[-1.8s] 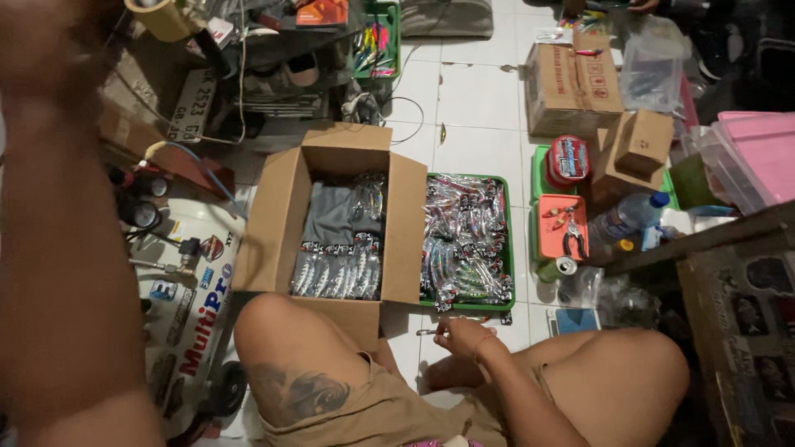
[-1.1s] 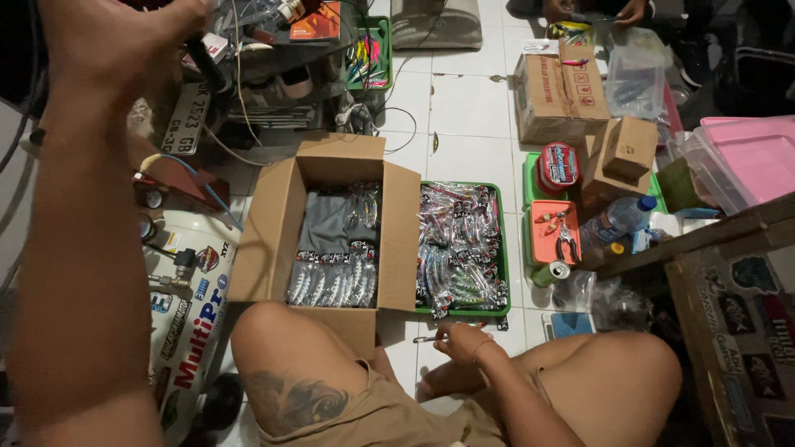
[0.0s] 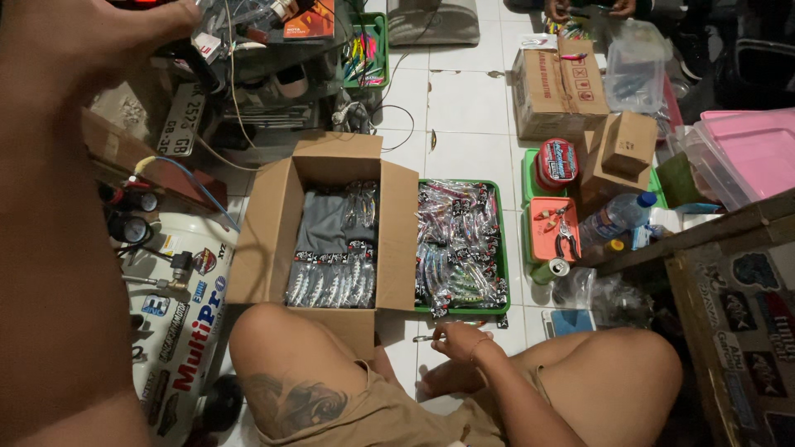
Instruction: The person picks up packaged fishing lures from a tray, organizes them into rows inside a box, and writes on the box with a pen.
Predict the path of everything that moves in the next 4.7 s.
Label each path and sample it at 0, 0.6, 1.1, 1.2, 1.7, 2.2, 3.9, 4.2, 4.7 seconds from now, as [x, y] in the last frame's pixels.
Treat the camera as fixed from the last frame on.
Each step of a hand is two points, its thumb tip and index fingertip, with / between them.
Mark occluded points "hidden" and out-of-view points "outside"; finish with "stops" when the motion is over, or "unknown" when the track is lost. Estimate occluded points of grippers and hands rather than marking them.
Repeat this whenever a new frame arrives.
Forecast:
black smartphone: hidden hidden [69, 36] [58, 76] [97, 53] [89, 54] hidden hidden hidden
left hand: [195, 17]/[136, 41] [172, 11]/[106, 45] [85, 36]/[75, 28] [51, 58]/[54, 50] [69, 66]/[100, 13] [74, 73]/[82, 26] [110, 243]/[116, 224] [177, 263]/[175, 256] [399, 249]/[397, 239]
right hand: [434, 350]/[437, 348] [433, 350]/[436, 348] [433, 350]/[435, 349] [431, 351]/[434, 349] [431, 354]/[434, 350] [430, 352]/[434, 349] [430, 345]/[432, 344] [440, 305]/[441, 310] [471, 286]/[482, 282]

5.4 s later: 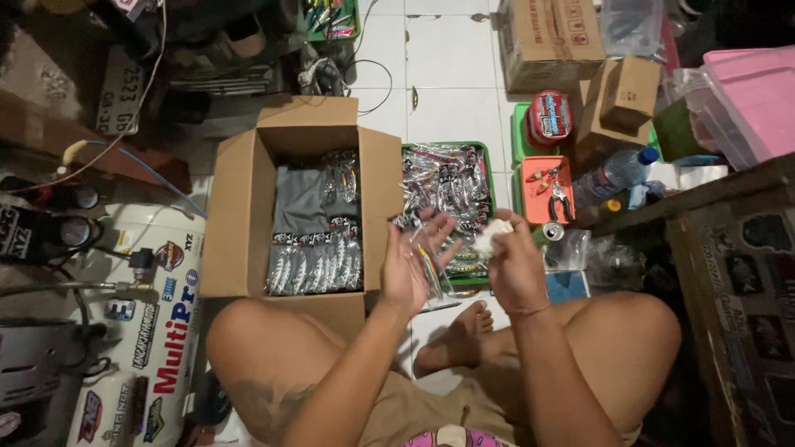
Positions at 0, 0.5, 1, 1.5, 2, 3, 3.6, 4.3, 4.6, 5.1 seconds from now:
crumpled white tissue: [493, 236] [425, 283] [424, 249] [477, 256] [475, 261] [435, 304] [433, 304] hidden hidden hidden
packaged yellow-silver fishing lure: [424, 261] [409, 254] [424, 258] [436, 285] [435, 286] [306, 172] [314, 179] [309, 176] [308, 178] [305, 183]
left hand: [393, 226]/[435, 224] [375, 239]/[415, 220] [406, 247]/[442, 235] [421, 241]/[438, 265] [445, 258]/[446, 254] [319, 175]/[306, 160] [323, 182]/[313, 183] [340, 187]/[328, 171] [354, 190]/[345, 171] [359, 189]/[340, 181]
right hand: [489, 241]/[489, 222] [433, 301]/[423, 282] [426, 265]/[427, 248] [450, 259]/[448, 259] [452, 254]/[452, 256] [427, 311]/[429, 312] [426, 311]/[429, 308] [427, 318]/[427, 310] stops

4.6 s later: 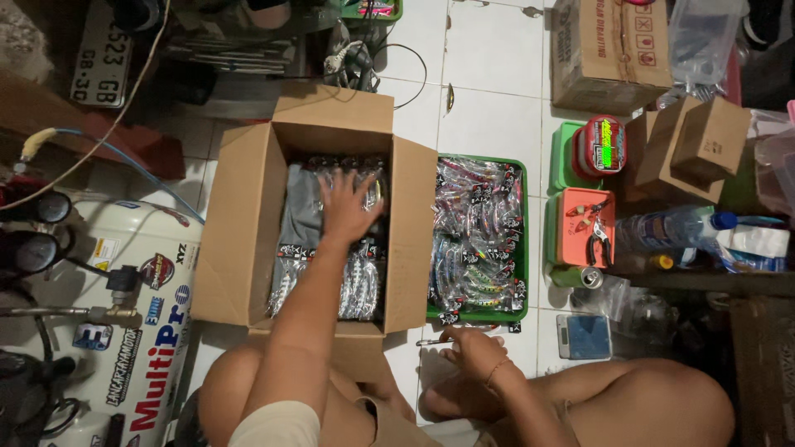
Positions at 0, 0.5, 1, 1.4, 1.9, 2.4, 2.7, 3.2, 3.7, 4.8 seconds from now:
packaged yellow-silver fishing lure: [326, 185] [322, 190] [321, 189] [305, 180] [305, 179] [305, 187] stops
packaged silver fishing lure: [376, 191] [376, 191] [376, 191] [376, 191] [376, 191] [376, 191] [373, 190] [361, 177] [371, 192] [376, 193]
left hand: [379, 205]/[369, 180] [383, 203]/[362, 191] [336, 192]/[330, 194] [305, 184]/[300, 190] [343, 201]/[330, 182] [380, 214]/[374, 190] [384, 213]/[382, 202] [357, 187]/[355, 185] [378, 206]/[380, 190] [371, 209]/[369, 193]

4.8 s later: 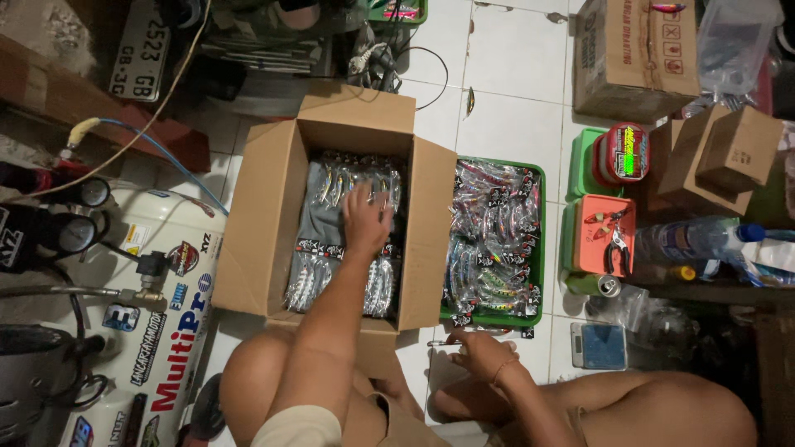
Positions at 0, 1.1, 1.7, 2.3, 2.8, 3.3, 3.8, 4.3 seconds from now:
left hand: [388, 209]/[387, 192] [371, 212]/[359, 196] [392, 148]/[388, 141] [423, 316]/[413, 308] [422, 306]/[415, 299] [426, 295]/[419, 294] [440, 302]/[426, 298] [440, 302]/[426, 302]
right hand: [454, 364]/[452, 352] [454, 363]/[451, 348] [511, 292]/[509, 296] [531, 338]/[538, 336] [529, 349]/[533, 342] [470, 315]/[476, 319] [517, 204]/[523, 204] [464, 228]/[478, 220]

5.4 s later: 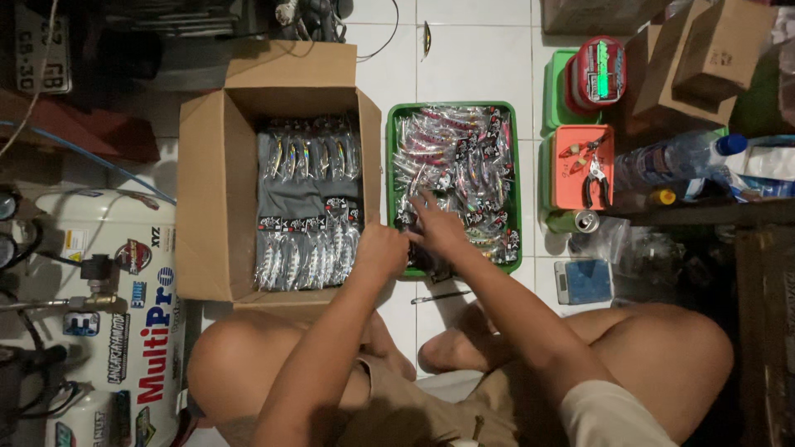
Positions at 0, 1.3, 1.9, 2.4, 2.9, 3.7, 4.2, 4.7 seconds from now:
slim pen: [441, 297] [441, 297] [441, 297] [433, 304] [414, 304] [546, 364] outside [416, 165]
crumpled white tissue: hidden [496, 223] [519, 253] [536, 275] stops
large open cardboard box: [292, 191] [292, 192] [290, 191] [296, 203] [302, 199] [309, 201] [306, 204] [300, 196]
left hand: [406, 262]/[397, 258] [407, 263]/[396, 260] [405, 265]/[394, 258] [395, 290]/[398, 273] [426, 310]/[438, 266] [439, 251]/[440, 206] [441, 248]/[391, 195] [420, 254]/[390, 204]
right hand: [408, 238]/[414, 208] [479, 225]/[488, 224] [549, 229]/[534, 236] [437, 314]/[440, 308] [410, 327]/[415, 331] [669, 368]/[686, 362] [792, 420]/[782, 403] [384, 158]/[394, 153]

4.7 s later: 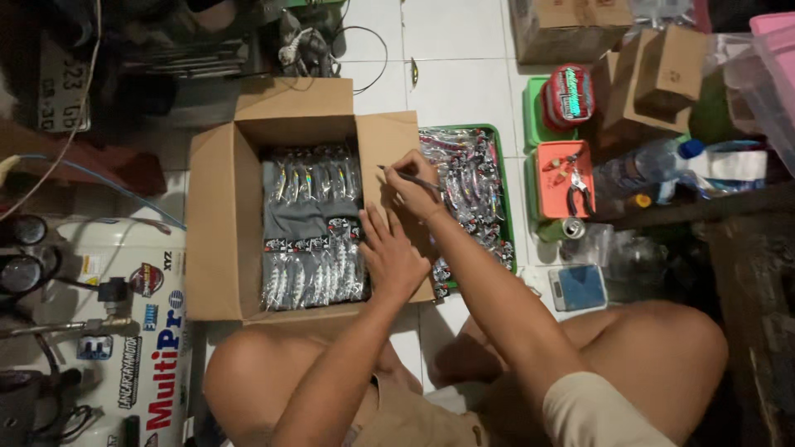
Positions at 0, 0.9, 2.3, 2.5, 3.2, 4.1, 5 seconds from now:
slim pen: [414, 179] [403, 171] [408, 172] [410, 170] [414, 167] [415, 169] [496, 206]
right hand: [385, 174]/[393, 169] [378, 164]/[384, 165] [388, 164]/[395, 165] [390, 164]/[397, 165] [396, 162]/[403, 162] [395, 163]/[402, 164] [470, 190]/[463, 199]

